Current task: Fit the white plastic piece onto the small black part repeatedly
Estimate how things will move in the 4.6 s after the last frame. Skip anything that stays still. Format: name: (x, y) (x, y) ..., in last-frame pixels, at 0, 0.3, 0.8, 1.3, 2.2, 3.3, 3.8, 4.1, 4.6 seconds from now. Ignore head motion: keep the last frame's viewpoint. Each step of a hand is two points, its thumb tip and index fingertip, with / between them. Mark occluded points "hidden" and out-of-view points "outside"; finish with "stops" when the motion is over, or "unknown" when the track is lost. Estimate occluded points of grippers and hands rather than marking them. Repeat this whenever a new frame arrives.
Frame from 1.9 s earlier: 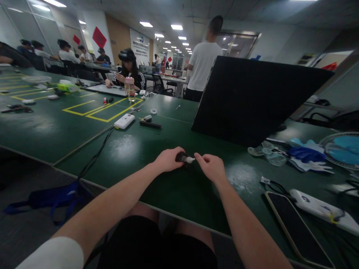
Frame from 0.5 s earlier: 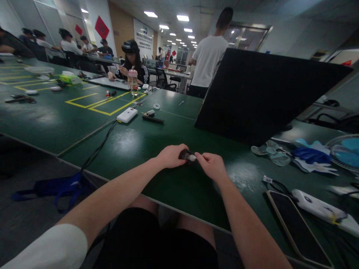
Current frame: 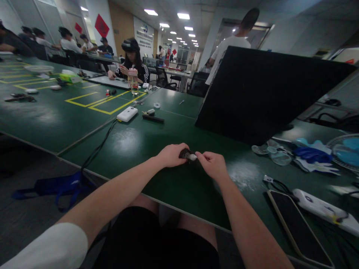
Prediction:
small black lock body: (185, 154) (185, 154) (184, 154) (184, 154) (181, 150) (158, 128) (180, 142) (177, 145) (181, 151)
small round whitish disc: (187, 155) (187, 155) (187, 155) (187, 156) (184, 153) hidden (194, 159) (194, 159) (191, 158)
left hand: (186, 160)/(188, 150) (186, 160)/(189, 151) (185, 160)/(189, 150) (185, 160)/(189, 150) (183, 156)/(185, 147) (161, 129)/(156, 126) (184, 141)/(183, 138) (180, 150)/(182, 138) (181, 155)/(185, 144)
right hand: (196, 154)/(201, 163) (197, 153)/(201, 163) (196, 154)/(200, 164) (196, 154)/(200, 164) (203, 149)/(202, 162) (196, 154)/(198, 163) (191, 162)/(193, 156) (193, 161)/(194, 160) (194, 165)/(196, 162)

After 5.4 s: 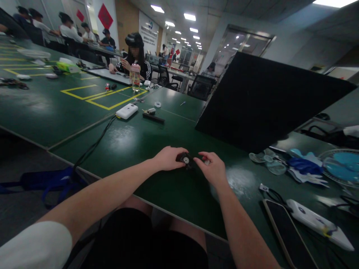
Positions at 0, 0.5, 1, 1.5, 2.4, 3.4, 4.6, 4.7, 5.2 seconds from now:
small black lock body: (183, 158) (180, 154) (181, 154) (181, 156) (181, 157) (154, 142) (151, 130) (157, 131) (186, 145)
white key-like piece: (206, 161) (195, 163) (200, 162) (193, 156) (190, 160) (163, 145) (147, 143) hidden hidden
small round whitish disc: (186, 160) (182, 155) (183, 155) (183, 157) (184, 158) (157, 143) hidden hidden hidden
left hand: (185, 164)/(189, 153) (181, 159)/(184, 148) (180, 160)/(185, 148) (182, 162)/(182, 152) (183, 163)/(183, 154) (156, 149)/(159, 138) (153, 130)/(149, 125) (158, 132)/(155, 127) (188, 144)/(184, 141)
right hand: (195, 158)/(198, 154) (195, 165)/(197, 157) (199, 164)/(199, 159) (192, 157)/(192, 155) (188, 161)/(187, 159) (199, 157)/(200, 163) (199, 159)/(199, 163) (199, 158)/(199, 163) (181, 173)/(188, 161)

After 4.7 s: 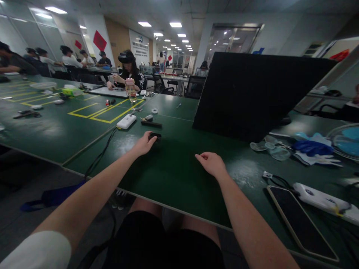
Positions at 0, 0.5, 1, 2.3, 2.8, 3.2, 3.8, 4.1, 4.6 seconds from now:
small black lock body: (155, 136) (183, 144) (174, 145) (181, 156) stops
white key-like piece: hidden hidden hidden hidden hidden (197, 162) (196, 154) (190, 155) (189, 156)
small round whitish disc: hidden hidden (190, 161) (185, 157) (183, 156) stops
left hand: (155, 137)/(153, 133) (184, 143)/(181, 141) (179, 146)/(176, 140) (185, 162)/(187, 151) (184, 161)/(185, 152) (182, 158)/(183, 149) stops
right hand: (197, 155)/(198, 160) (181, 171)/(187, 159) (189, 164)/(189, 160) (188, 156)/(189, 144) (187, 158)/(185, 157) (199, 157)/(198, 155) (195, 155)/(196, 155) (193, 155)/(193, 155) (192, 156)/(191, 156)

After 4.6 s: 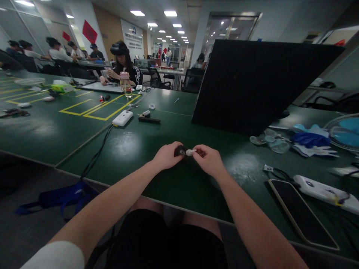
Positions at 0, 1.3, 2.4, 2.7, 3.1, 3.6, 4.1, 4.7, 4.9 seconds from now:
small black lock body: (180, 151) (178, 150) (174, 147) (178, 151) (182, 155) (186, 156) (180, 149) (142, 133) (141, 133)
white key-like piece: (190, 152) (187, 152) (182, 149) (172, 148) hidden hidden hidden (148, 140) (148, 139)
left hand: (182, 156)/(183, 146) (181, 156)/(181, 146) (175, 152)/(178, 141) (166, 147)/(174, 142) (174, 151)/(179, 147) (178, 156)/(185, 153) (183, 163)/(186, 150) (148, 138)/(149, 138) (146, 138)/(148, 138)
right hand: (193, 153)/(192, 152) (198, 154)/(201, 158) (197, 155)/(200, 158) (197, 155)/(198, 158) (174, 164)/(182, 145) (181, 158)/(184, 158) (181, 157)/(181, 143) (194, 152)/(194, 147) (193, 154)/(192, 150)

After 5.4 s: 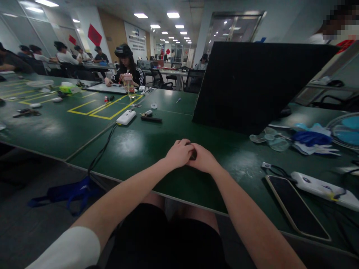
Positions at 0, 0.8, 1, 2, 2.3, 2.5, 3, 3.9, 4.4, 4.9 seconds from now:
small black lock body: (192, 153) (174, 138) (175, 140) (180, 147) stops
white key-like piece: (165, 143) (193, 154) (193, 154) (193, 154) (193, 154) (193, 154) (193, 154) (190, 149) (188, 149) (187, 150)
left hand: (191, 150)/(194, 149) (175, 143)/(175, 132) (176, 144)/(176, 133) (180, 152)/(183, 141) (183, 154)/(184, 145) (184, 155)/(184, 144) (179, 154)/(178, 145) (182, 154)/(183, 143) (180, 154)/(182, 145) (180, 154)/(181, 145)
right hand: (184, 161)/(186, 146) (188, 155)/(187, 152) (190, 161)/(191, 145) (193, 152)/(196, 151) (188, 150)/(187, 150) (188, 151)/(184, 151) (194, 146)/(199, 145) (193, 153)/(190, 143) (193, 147)/(191, 142) (190, 149)/(189, 146)

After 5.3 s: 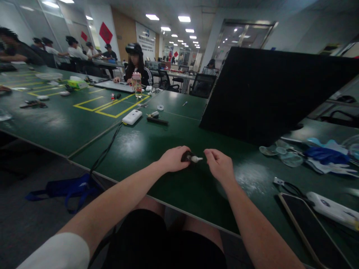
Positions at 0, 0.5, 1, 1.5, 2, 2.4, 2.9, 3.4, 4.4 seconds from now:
small black lock body: (187, 156) (186, 153) (140, 132) (125, 128) (134, 122) (161, 132) (175, 136) (186, 135) (183, 151)
white key-like piece: (196, 159) (195, 156) (148, 132) (134, 135) (141, 131) (157, 136) (184, 143) hidden hidden
small round whitish disc: (189, 158) (188, 155) (153, 139) (161, 151) (168, 162) (168, 162) (168, 162) (168, 162) (216, 171)
left hand: (190, 162)/(191, 152) (188, 160)/(189, 150) (144, 136)/(142, 127) (124, 132)/(130, 128) (137, 123)/(132, 119) (163, 133)/(159, 127) (176, 137)/(173, 131) (188, 136)/(184, 130) (184, 156)/(186, 145)
right hand: (207, 150)/(204, 154) (210, 148)/(209, 157) (211, 149)/(210, 159) (214, 148)/(209, 158) (215, 148)/(209, 157) (214, 148)/(208, 158) (217, 147)/(210, 157) (220, 147)/(212, 158) (192, 167)/(192, 164)

